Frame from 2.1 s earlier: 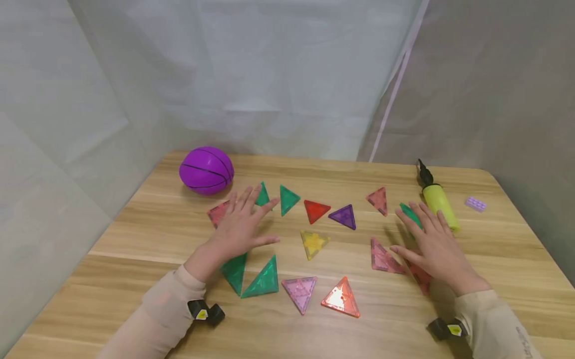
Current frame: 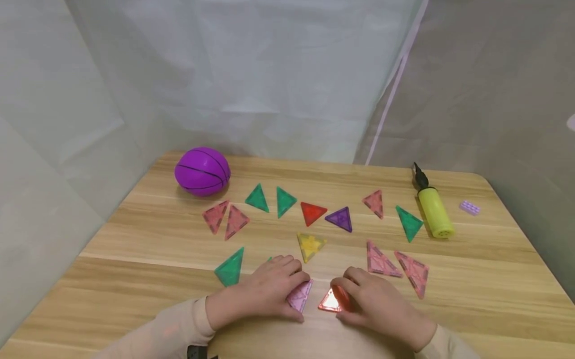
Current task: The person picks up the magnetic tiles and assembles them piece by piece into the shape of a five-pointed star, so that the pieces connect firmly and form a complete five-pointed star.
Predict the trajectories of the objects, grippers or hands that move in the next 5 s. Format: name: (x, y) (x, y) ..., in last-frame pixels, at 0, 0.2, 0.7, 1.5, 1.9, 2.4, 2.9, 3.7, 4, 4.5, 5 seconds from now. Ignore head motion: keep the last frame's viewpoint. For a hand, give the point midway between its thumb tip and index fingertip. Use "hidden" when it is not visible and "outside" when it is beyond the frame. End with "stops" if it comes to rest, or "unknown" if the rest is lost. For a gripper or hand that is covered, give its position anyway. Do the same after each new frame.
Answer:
light pink triangle tile: (299, 295) (300, 294) (301, 287) (304, 283) (303, 284) (304, 283) (305, 282) (305, 277) (307, 273) (308, 271) (310, 267)
orange triangle tile: (336, 300) (334, 298) (327, 293) (319, 287) (325, 283) stops
yellow triangle tile: (310, 244) (310, 244) (310, 244) (310, 244) (310, 244) (308, 246) (312, 245) (334, 261) (336, 272) (337, 274) (340, 270)
left hand: (297, 302) (298, 300) (300, 290) (302, 287) (301, 287) (301, 288) (300, 287) (299, 283) (299, 280) stops
right hand: (324, 301) (323, 298) (318, 295) (311, 290) (309, 271) (300, 250) (300, 249) (325, 265) (328, 275) (326, 279) (331, 257)

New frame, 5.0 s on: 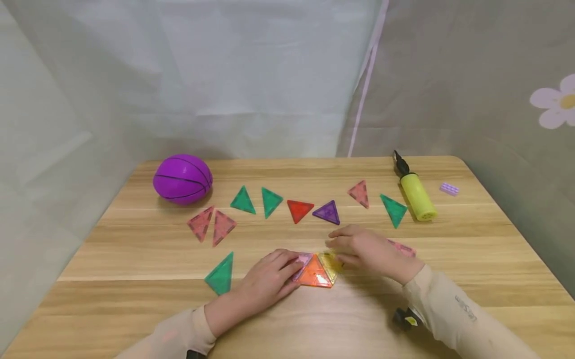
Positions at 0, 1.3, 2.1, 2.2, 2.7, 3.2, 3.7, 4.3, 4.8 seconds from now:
purple triangle tile: (328, 212) (327, 215) (330, 231) (330, 233) (330, 241) stops
left hand: (293, 276) (293, 275) (293, 275) (293, 275) (293, 275) (294, 275) (293, 260) (287, 225) (290, 223)
right hand: (321, 252) (316, 216) (319, 231) (319, 233) (317, 243) (318, 249) (318, 254) stops

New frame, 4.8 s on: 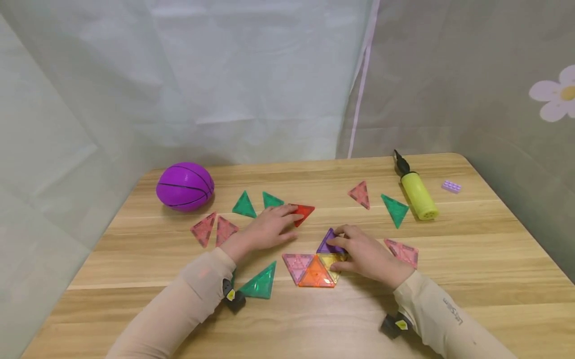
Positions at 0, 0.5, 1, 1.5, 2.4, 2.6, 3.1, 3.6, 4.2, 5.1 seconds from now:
light pink triangle tile: (298, 265) (298, 265) (298, 265) (298, 265) (300, 266) (301, 266) (300, 263) (299, 254) stops
orange triangle tile: (316, 275) (316, 275) (316, 275) (316, 275) (316, 275) (317, 275) (316, 270) (315, 261) stops
yellow triangle tile: (332, 263) (332, 263) (332, 263) (332, 263) (332, 263) (331, 263) (330, 258) (330, 249) stops
purple triangle tile: (332, 243) (331, 244) (331, 244) (331, 243) (331, 243) (330, 243) (328, 239) (328, 232) stops
red triangle tile: (303, 212) (298, 219) (302, 226) (303, 235) (303, 244) (303, 244) (301, 240) (300, 233) stops
left hand: (291, 225) (289, 229) (290, 242) (291, 252) (292, 270) (293, 268) (294, 265) (294, 257) (307, 228) (353, 207)
right hand: (319, 256) (318, 255) (319, 255) (319, 256) (319, 255) (319, 255) (316, 254) (316, 247) (338, 224) (380, 213)

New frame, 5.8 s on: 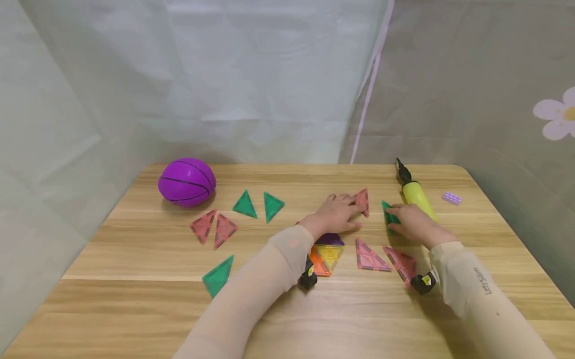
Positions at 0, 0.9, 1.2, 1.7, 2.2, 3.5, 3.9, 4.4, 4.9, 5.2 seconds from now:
small pink triangle tile: (361, 201) (366, 214) stops
large pink triangle tile: (402, 264) (402, 264) (402, 264) (402, 264) (402, 264) (399, 259) (392, 260) (383, 258) stops
left hand: (355, 217) (356, 229) (357, 230) (359, 228) (360, 247) (360, 261) (355, 260) (355, 258) (354, 256) (347, 242)
right hand: (378, 219) (368, 217) (367, 217) (368, 219) (374, 233) (383, 255) (376, 252) (368, 252) (368, 252) (363, 241)

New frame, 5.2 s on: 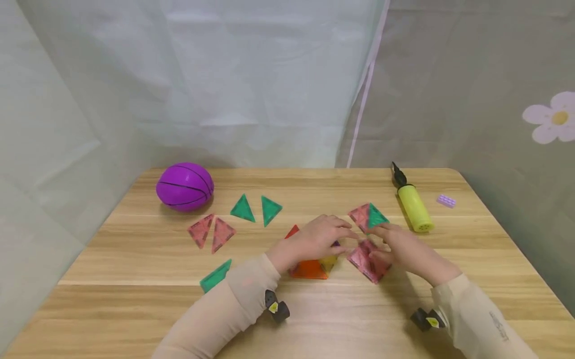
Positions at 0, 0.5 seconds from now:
left hand: (344, 244) (308, 213)
right hand: (359, 243) (336, 219)

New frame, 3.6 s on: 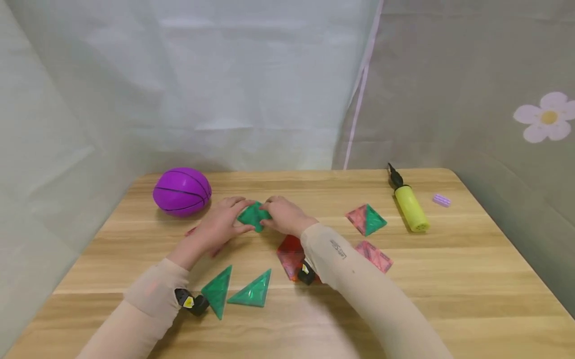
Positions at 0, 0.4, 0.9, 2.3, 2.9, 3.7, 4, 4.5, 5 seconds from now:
small pink triangle tile: (190, 232) (196, 234) (203, 237) (215, 244) (226, 248) stops
small pink triangle tile: hidden (220, 240) (220, 237) (235, 243) (242, 247) stops
left hand: (244, 215) (221, 222) (205, 233) (209, 248) (222, 254) (224, 256) (227, 262) (223, 290) (217, 308)
right hand: (249, 217) (234, 222) (219, 234) (232, 253) (241, 257) (245, 259) (246, 265) (248, 282) (243, 298)

